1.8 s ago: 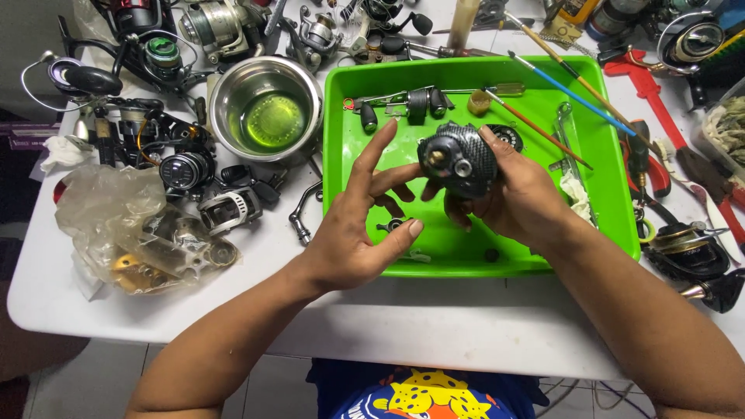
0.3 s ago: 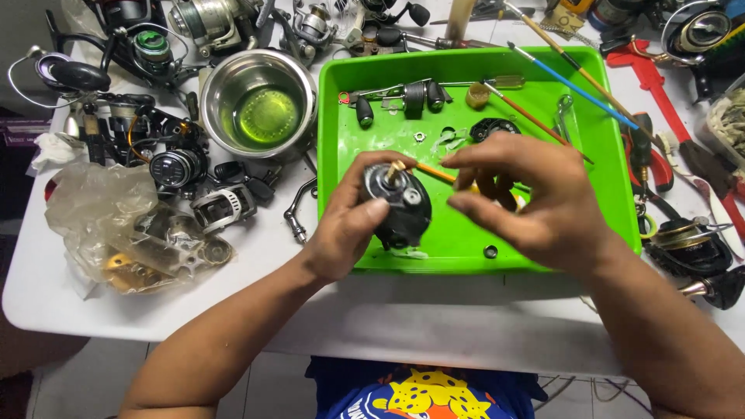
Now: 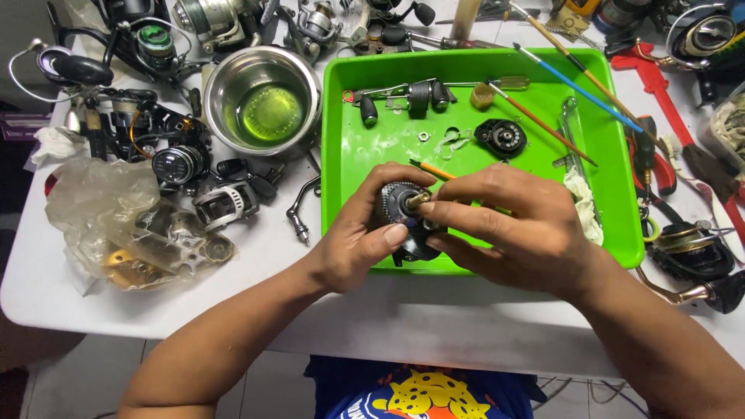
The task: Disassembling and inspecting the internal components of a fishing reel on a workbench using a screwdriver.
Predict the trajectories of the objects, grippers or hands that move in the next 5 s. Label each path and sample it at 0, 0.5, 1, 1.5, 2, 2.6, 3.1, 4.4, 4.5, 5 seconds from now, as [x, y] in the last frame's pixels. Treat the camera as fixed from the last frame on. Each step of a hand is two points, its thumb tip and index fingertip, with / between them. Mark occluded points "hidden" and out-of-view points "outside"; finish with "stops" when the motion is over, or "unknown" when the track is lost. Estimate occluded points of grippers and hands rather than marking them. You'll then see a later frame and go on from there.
black baitcasting reel body: [406, 218] [407, 209] [397, 195] [403, 200] [411, 209] [414, 215] [415, 216] [403, 220] [403, 220] [407, 213]
small metal washer: hidden hidden hidden hidden [489, 192] [452, 209] [435, 216] hidden hidden hidden
left hand: [402, 230]/[425, 184] [400, 214]/[420, 171] [393, 205]/[392, 153] [407, 215]/[403, 163] [419, 229]/[415, 174] [422, 234]/[420, 179] [416, 238]/[424, 183] [409, 240]/[418, 197] [406, 242]/[419, 199] [408, 205]/[427, 174]
right hand: [432, 237]/[423, 209] [431, 233]/[424, 194] [512, 170]/[525, 160] [512, 168]/[515, 168] [491, 196]/[488, 170] [455, 218]/[457, 201] [443, 234]/[444, 195] [424, 236]/[430, 224] [424, 237]/[428, 225] [435, 202]/[440, 193]

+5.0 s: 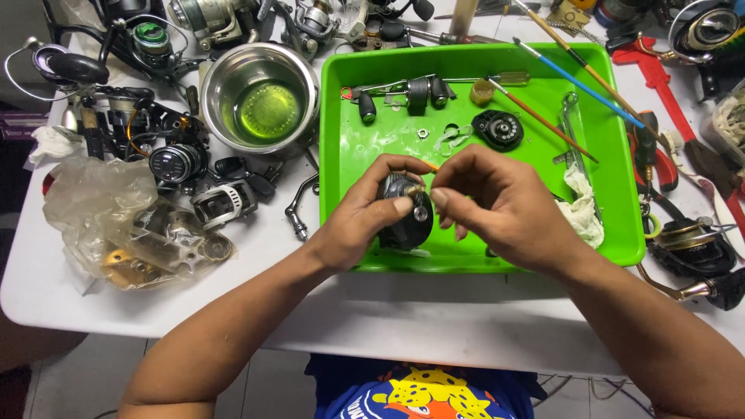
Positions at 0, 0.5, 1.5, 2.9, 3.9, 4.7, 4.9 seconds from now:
black baitcasting reel body: [404, 211] [404, 198] [408, 221] [407, 232] [407, 229] [347, 159] [334, 148]
left hand: [405, 203]/[425, 171] [407, 201]/[416, 159] [427, 239]/[436, 195] [422, 244]/[431, 212] [421, 241]/[431, 208] [341, 148]/[359, 119] [329, 132]/[347, 108]
right hand: [432, 200]/[437, 191] [440, 195]/[442, 167] [441, 216]/[439, 204] [440, 227]/[441, 220] [438, 223]/[443, 209] [459, 162]/[467, 169] [457, 177]/[443, 140]

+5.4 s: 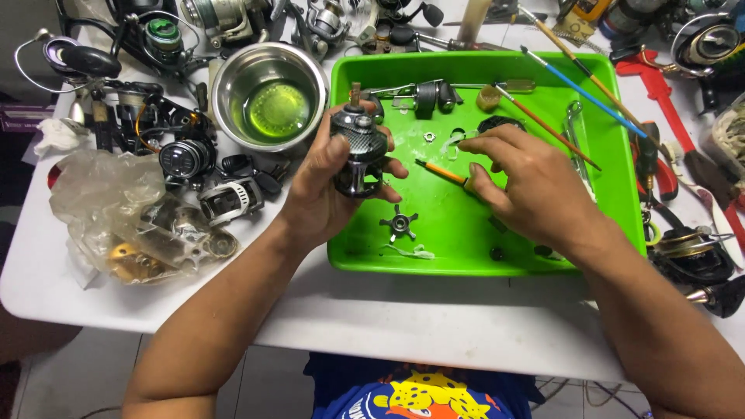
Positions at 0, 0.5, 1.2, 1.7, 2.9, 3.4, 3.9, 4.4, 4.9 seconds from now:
black baitcasting reel body: [359, 149] [368, 160] [381, 167] [395, 185] [419, 187] [398, 189] [395, 191] [394, 184] [345, 134]
left hand: [343, 141]/[369, 109] [373, 184]/[379, 120] [397, 208]/[386, 125] [430, 220]/[395, 139] [435, 228]/[419, 144] [420, 224]/[394, 147] [420, 228]/[389, 154] [420, 218]/[382, 147] [330, 146]/[351, 100]
right hand: [472, 169]/[461, 145] [490, 154]/[484, 139] [496, 150]/[498, 132] [461, 189]/[457, 168] [425, 220]/[440, 156] [450, 215]/[455, 211] [445, 221]/[442, 219] [455, 213]/[455, 179] [455, 154]/[459, 135]

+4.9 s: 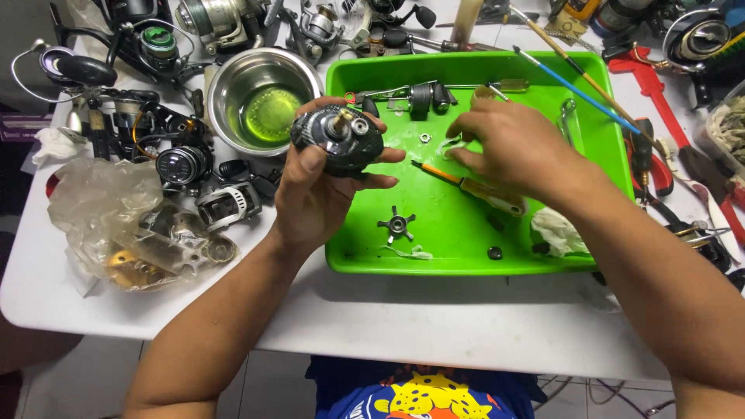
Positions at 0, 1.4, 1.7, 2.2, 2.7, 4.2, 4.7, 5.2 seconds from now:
black baitcasting reel body: [338, 139] [369, 160] [388, 178] [397, 189] [397, 188] [391, 184] [392, 187] [395, 192]
small dark ring washer: hidden [445, 150] [463, 175] [450, 182] [442, 182] [436, 175] [443, 182] [441, 188]
left hand: [322, 150]/[343, 105] [364, 176]/[373, 133] [392, 191]/[387, 161] [404, 207]/[400, 170] [402, 204]/[399, 173] [398, 195]/[392, 169] [408, 204]/[391, 166] [408, 205]/[399, 175]
right hand: [449, 155]/[452, 136] [441, 156]/[451, 143] [458, 179]/[467, 164] [454, 186]/[453, 170] [447, 188]/[447, 171] [441, 182]/[443, 170] [443, 186]/[446, 175] [446, 195]/[447, 183]

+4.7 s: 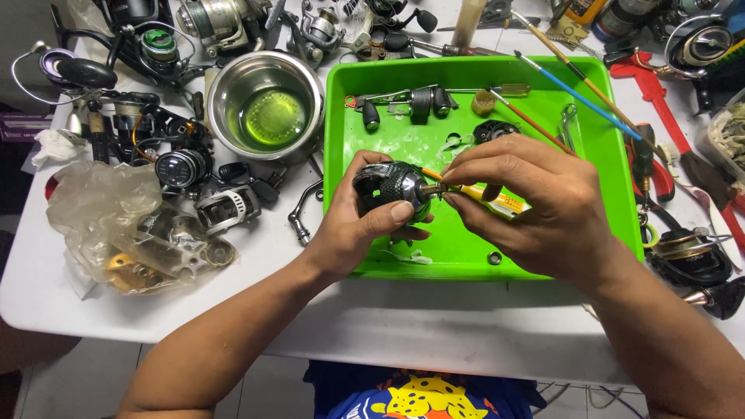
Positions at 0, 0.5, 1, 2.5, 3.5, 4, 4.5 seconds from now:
black baitcasting reel body: [391, 192] [395, 197] [396, 198] [396, 201] [380, 196] [382, 196] [393, 210]
small dark ring washer: [442, 189] [441, 195] [438, 197] [435, 202] [430, 202] [431, 205] hidden
left hand: [407, 209]/[391, 170] [407, 211]/[399, 180] [413, 212]/[399, 180] [410, 213]/[399, 180] [417, 229]/[368, 172] [417, 231]/[373, 173] [422, 233]/[388, 191]
right hand: [443, 193]/[446, 181] [446, 201]/[447, 190] [439, 201]/[449, 188] [442, 205]/[440, 193] [435, 212]/[438, 195] [435, 210]/[435, 199] [438, 207]/[442, 207]

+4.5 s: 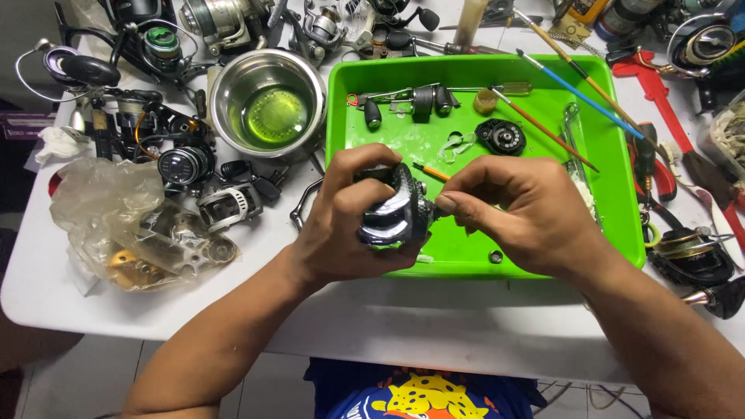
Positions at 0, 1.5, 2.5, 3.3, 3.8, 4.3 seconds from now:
black baitcasting reel body: [393, 208] [392, 202] [376, 160] [391, 155] [401, 158] [413, 159]
crumpled white tissue: [583, 196] [583, 196] [583, 196] [583, 196] [583, 196] [608, 257]
left hand: [423, 232]/[388, 189] [415, 234]/[375, 176] [390, 203]/[382, 113] [390, 128]/[377, 120] [398, 114]/[381, 118] [448, 138]/[432, 96]
right hand: [439, 205]/[442, 205] [433, 214]/[435, 203] [411, 141]/[407, 133] [424, 142]/[424, 146] [414, 148]/[415, 147] [558, 229]/[561, 192]

